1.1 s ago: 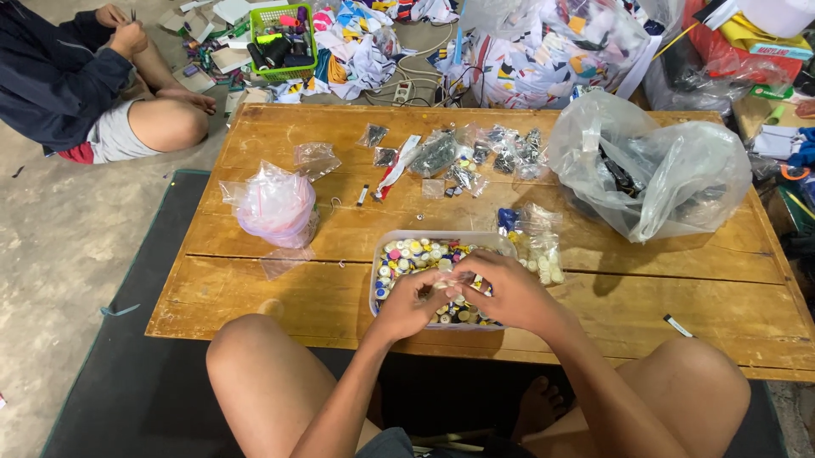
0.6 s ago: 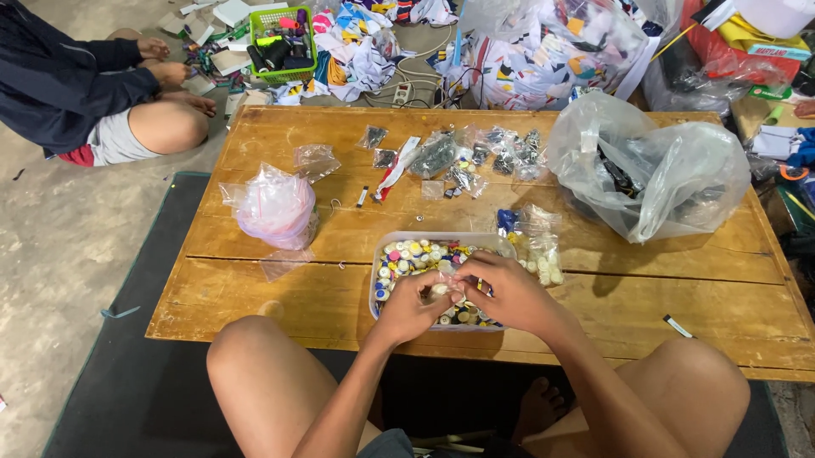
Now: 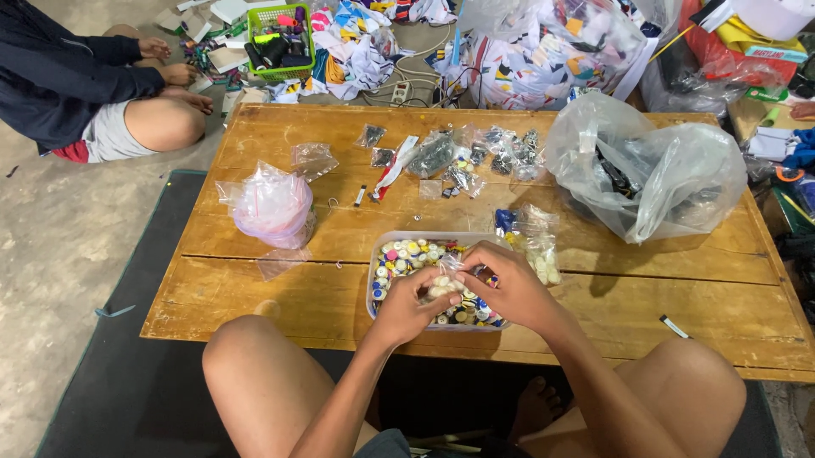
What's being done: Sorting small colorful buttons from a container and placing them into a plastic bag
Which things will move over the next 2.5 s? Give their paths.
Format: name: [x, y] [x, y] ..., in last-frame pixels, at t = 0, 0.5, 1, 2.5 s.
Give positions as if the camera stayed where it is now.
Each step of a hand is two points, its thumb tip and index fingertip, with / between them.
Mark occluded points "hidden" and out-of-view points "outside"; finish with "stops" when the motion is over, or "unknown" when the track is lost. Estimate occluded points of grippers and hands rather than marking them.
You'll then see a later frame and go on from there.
small clear bag of cream buttons: [444, 282] [450, 284] [459, 282] [529, 240]
left hand: [456, 298]/[456, 279] [461, 302]/[460, 294] [457, 299]/[462, 291] [351, 239]/[364, 233]
right hand: [464, 275]/[463, 269] [463, 271]/[457, 247] [468, 268]/[462, 263] [531, 240]/[517, 224]

